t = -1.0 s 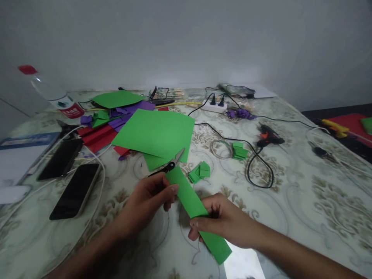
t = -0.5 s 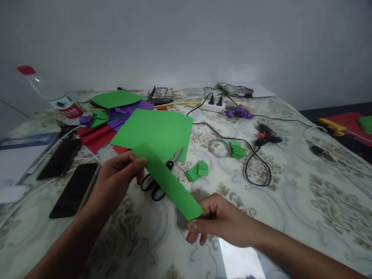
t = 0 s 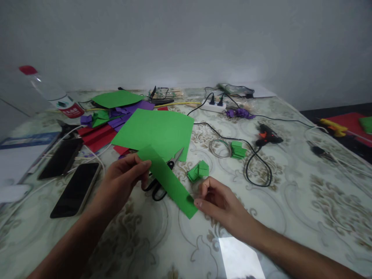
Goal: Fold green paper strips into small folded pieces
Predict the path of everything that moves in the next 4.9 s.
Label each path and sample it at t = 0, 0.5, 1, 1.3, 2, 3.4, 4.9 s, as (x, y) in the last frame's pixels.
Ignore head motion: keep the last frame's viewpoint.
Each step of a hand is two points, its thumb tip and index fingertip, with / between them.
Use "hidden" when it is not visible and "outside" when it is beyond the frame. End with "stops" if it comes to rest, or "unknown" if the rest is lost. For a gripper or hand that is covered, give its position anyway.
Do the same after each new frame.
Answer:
folded green paper strip: (169, 181) (197, 218) (198, 222) (201, 212) (200, 211) (192, 209) (189, 206)
left hand: (153, 164)/(145, 174) (184, 190)/(176, 202) (168, 171)/(165, 179) (190, 197)/(189, 199) (188, 194)/(183, 201) (188, 193)/(188, 190) (173, 199)/(174, 190)
right hand: (193, 199)/(205, 199) (187, 218)/(191, 198) (187, 217)/(194, 201) (193, 197)/(196, 193) (194, 189)/(188, 201) (190, 220)/(193, 202) (192, 203)/(191, 204)

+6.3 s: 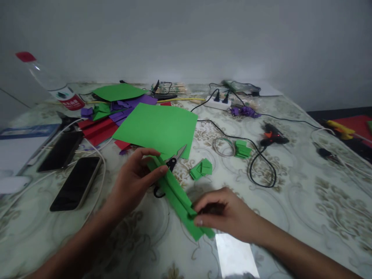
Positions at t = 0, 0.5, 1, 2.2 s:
folded green paper strip: (177, 197) (185, 207) (172, 217) (169, 230)
left hand: (169, 167)/(159, 157) (192, 197)/(189, 196) (188, 200)/(189, 195) (195, 219)/(196, 208)
right hand: (191, 225)/(193, 219) (191, 255)/(180, 228) (191, 206)/(191, 204) (199, 192)/(199, 183)

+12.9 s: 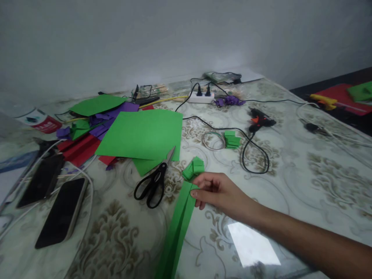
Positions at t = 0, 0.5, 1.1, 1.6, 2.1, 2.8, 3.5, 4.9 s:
folded green paper strip: (177, 231) (178, 229) (177, 242) (166, 246) (162, 257) (163, 256) (167, 254) (167, 251)
right hand: (188, 195)/(193, 190) (188, 193)/(192, 190) (189, 197)/(193, 193) (195, 202)/(188, 187) (189, 222)/(190, 216) (198, 205)/(187, 217) (188, 208)/(193, 199) (191, 213)/(187, 201)

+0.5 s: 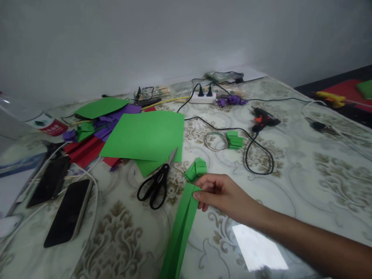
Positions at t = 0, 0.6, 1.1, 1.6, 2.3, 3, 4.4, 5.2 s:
folded green paper strip: (180, 231) (179, 245) (168, 248) (165, 259) (166, 259) (169, 256) stops
right hand: (190, 195)/(194, 192) (190, 199)/(195, 195) (197, 204)/(189, 189) (191, 225)/(192, 218) (200, 207)/(189, 219) (189, 210)/(195, 201) (193, 216)/(189, 203) (193, 217)/(190, 208)

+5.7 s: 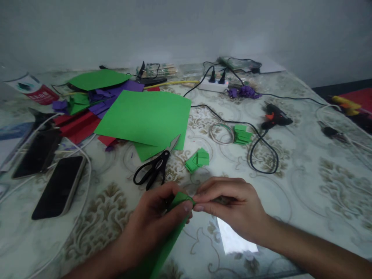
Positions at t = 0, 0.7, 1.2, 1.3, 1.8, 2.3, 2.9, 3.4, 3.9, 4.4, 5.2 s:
folded green paper strip: (166, 244) (165, 244) (160, 240) (163, 242) (170, 245) (172, 244) (173, 241) (177, 195) (173, 188) (168, 160) (207, 227)
left hand: (194, 201)/(187, 213) (193, 202)/(187, 210) (186, 196)/(182, 203) (188, 198)/(183, 207) (190, 197)/(186, 214) (192, 198)/(182, 212) (195, 200)/(182, 215) (184, 197)/(177, 209) (179, 199)/(173, 205) (148, 160)/(138, 170) (189, 190)/(180, 204)
right hand: (194, 211)/(194, 205) (193, 211)/(193, 205) (190, 209)/(193, 201) (191, 206)/(194, 204) (190, 208)/(196, 206) (191, 200)/(198, 200) (191, 199)/(198, 200) (207, 164)/(212, 174) (211, 160)/(214, 169) (209, 163)/(214, 173) (185, 210)/(181, 218)

